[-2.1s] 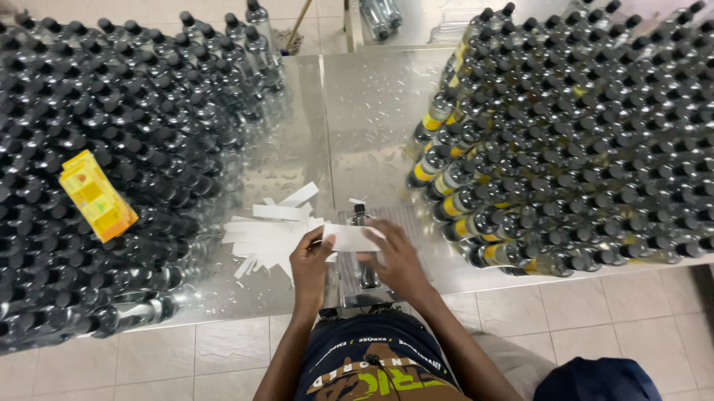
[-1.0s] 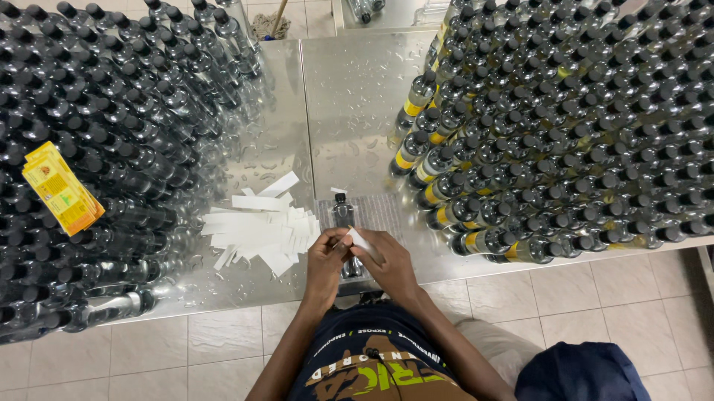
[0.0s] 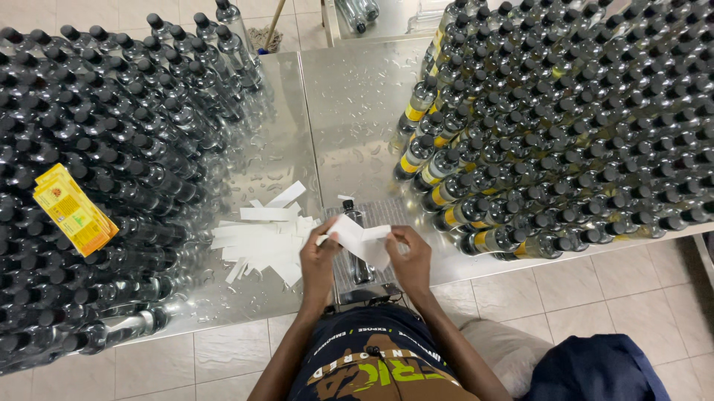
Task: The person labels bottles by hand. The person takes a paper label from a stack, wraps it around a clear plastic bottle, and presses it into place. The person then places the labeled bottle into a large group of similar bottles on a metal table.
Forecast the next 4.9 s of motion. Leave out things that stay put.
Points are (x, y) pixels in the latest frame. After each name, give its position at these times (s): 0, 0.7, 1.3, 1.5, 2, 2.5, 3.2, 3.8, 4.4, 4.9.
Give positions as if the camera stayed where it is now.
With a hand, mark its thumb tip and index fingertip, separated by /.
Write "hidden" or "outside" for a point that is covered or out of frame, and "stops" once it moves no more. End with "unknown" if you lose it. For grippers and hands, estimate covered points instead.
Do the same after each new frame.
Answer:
yellow paper label: (355, 236) (358, 239) (373, 226) (373, 234) (344, 236) (378, 209) (375, 214) (356, 235) (358, 247) (361, 247)
white backing paper: (355, 236) (358, 241) (369, 227) (363, 233) (319, 235) (246, 232) hidden hidden hidden hidden
left hand: (336, 233)/(335, 217) (344, 232)/(332, 214) (369, 238)/(366, 220) (370, 235)/(371, 216) (310, 233)/(319, 225) (230, 236)/(209, 243) (361, 234)/(360, 220) (348, 234)/(352, 233) (347, 248)/(345, 252) (354, 246)/(349, 254)
right hand: (390, 236)/(388, 233) (374, 236)/(371, 229) (378, 229)/(374, 224) (373, 233)/(370, 228) (360, 235)/(357, 230) (394, 212)/(387, 208) (392, 212)/(383, 208) (392, 248)/(382, 237) (373, 265)/(375, 247) (370, 244)/(372, 249)

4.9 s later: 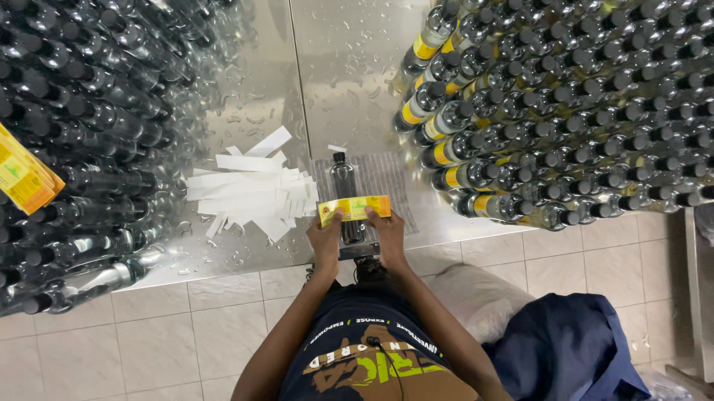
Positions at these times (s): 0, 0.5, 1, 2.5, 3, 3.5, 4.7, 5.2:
clear plastic bottle with black cap: (347, 199) (347, 199) (347, 199) (347, 199) (347, 199) (349, 200) (342, 242) (325, 218)
yellow paper label: (354, 208) (353, 200) (351, 202) (350, 202) (350, 202) (350, 202) (364, 253) (356, 239)
left hand: (346, 207)/(341, 214) (344, 202)/(339, 206) (344, 203)/(340, 206) (342, 203)/(336, 206) (350, 208)/(332, 203) (346, 223)/(311, 204) (326, 188)/(334, 193) (321, 175)/(324, 183)
right hand: (364, 206)/(366, 210) (362, 199)/(363, 199) (361, 200)/(362, 200) (359, 201)/(360, 204) (360, 201)/(362, 202) (344, 229)/(367, 209) (358, 202)/(346, 163) (315, 227)/(336, 162)

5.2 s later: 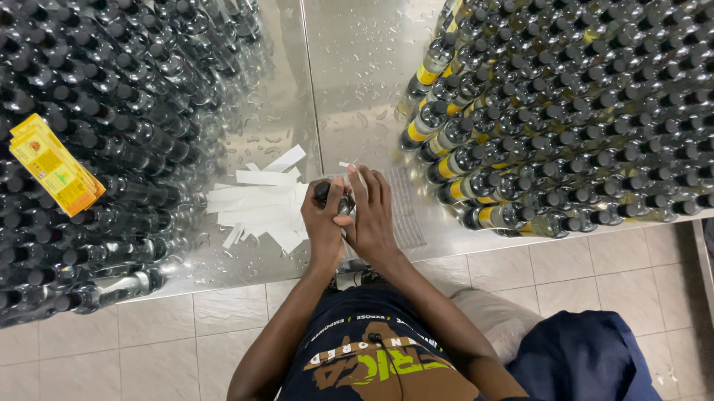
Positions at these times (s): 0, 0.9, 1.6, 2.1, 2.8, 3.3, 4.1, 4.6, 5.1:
clear plastic bottle with black cap: (341, 217) (349, 215) (332, 210) (338, 215) (355, 203) (377, 202) (379, 143) (414, 85) (412, 91)
yellow paper label: (369, 240) (356, 216) (342, 213) (343, 220) (359, 211) (377, 207) (371, 153) (410, 90) (410, 95)
left hand: (337, 181)/(340, 188) (300, 169)/(318, 167) (307, 183)/(329, 183) (325, 189)/(341, 189) (326, 189)/(343, 182) (385, 236)/(364, 195) (318, 197)/(326, 193) (245, 264)/(250, 257) (183, 268)/(193, 260)
right hand: (333, 224)/(351, 167) (367, 247)/(366, 225) (333, 251)/(350, 218) (354, 252)/(356, 216) (358, 244)/(363, 223) (386, 237)/(380, 223) (390, 109)/(401, 111) (418, 53)/(448, 48) (412, 56)/(435, 61)

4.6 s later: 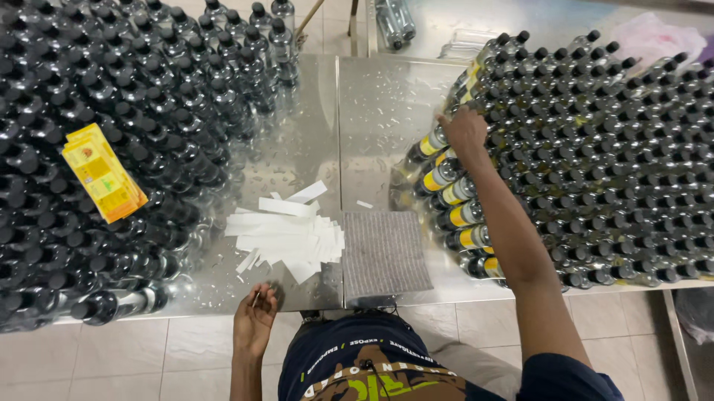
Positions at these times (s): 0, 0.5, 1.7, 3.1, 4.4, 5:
clear plastic bottle with black cap: hidden hidden (310, 199) (381, 252) stops
yellow paper label: (104, 175) (104, 175) (153, 209) (395, 253) (374, 247) (380, 250)
white backing paper: hidden hidden (153, 209) (394, 253) (370, 251) (373, 254)
left hand: (253, 292)/(259, 285) (201, 288)/(211, 281) (124, 240)/(115, 238) (381, 253)/(379, 245) (331, 252)/(333, 247) (381, 257)/(378, 241)
right hand: (438, 116)/(463, 115) (433, 118)/(452, 125) (300, 195)/(323, 181) (389, 261)/(393, 240) (392, 244)/(385, 244) (385, 255)/(382, 249)

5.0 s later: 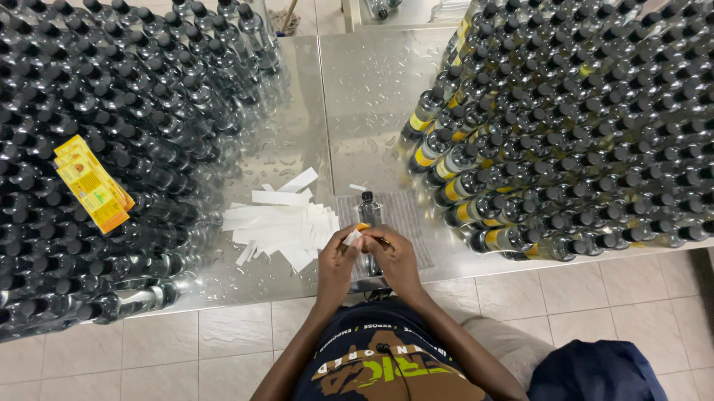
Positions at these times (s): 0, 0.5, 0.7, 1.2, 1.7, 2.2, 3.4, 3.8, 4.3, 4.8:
yellow paper label: (359, 233) (357, 221) (364, 216) (392, 214) (348, 232) (360, 227) (375, 239) stops
white backing paper: (353, 237) (313, 225) (282, 224) hidden hidden hidden hidden hidden hidden hidden
left hand: (360, 239)/(359, 223) (293, 225)/(294, 221) (248, 226)/(249, 225) (305, 219)/(316, 218) (339, 224)/(342, 223) (348, 225)/(344, 225) (363, 237)/(357, 243) stops
right hand: (365, 237)/(362, 231) (384, 222)/(378, 219) (397, 218)/(393, 213) (402, 215)/(398, 209) (383, 259)/(367, 254) (387, 258)/(391, 234) (393, 234)/(393, 241) stops

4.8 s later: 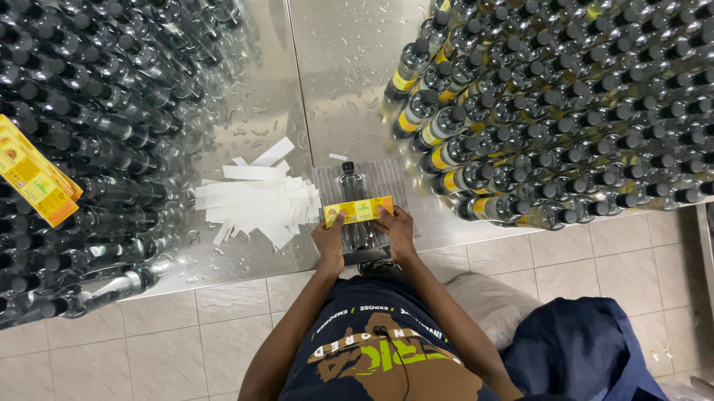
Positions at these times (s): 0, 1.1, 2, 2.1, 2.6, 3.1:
clear plastic bottle with black cap: (356, 207) (356, 207) (356, 205) (350, 206) (328, 220) (346, 216)
yellow paper label: (358, 211) (358, 210) (355, 209) (350, 213) (336, 224) (360, 231)
left hand: (348, 210)/(342, 216) (359, 216)/(340, 215) (323, 216)/(308, 212) (301, 217)/(308, 206) (287, 157)/(301, 166) (337, 162)/(343, 171)
right hand: (378, 205)/(378, 210) (377, 209)/(378, 212) (360, 238)/(394, 212) (360, 243)/(393, 212) (369, 235)/(370, 200) (356, 186)/(357, 145)

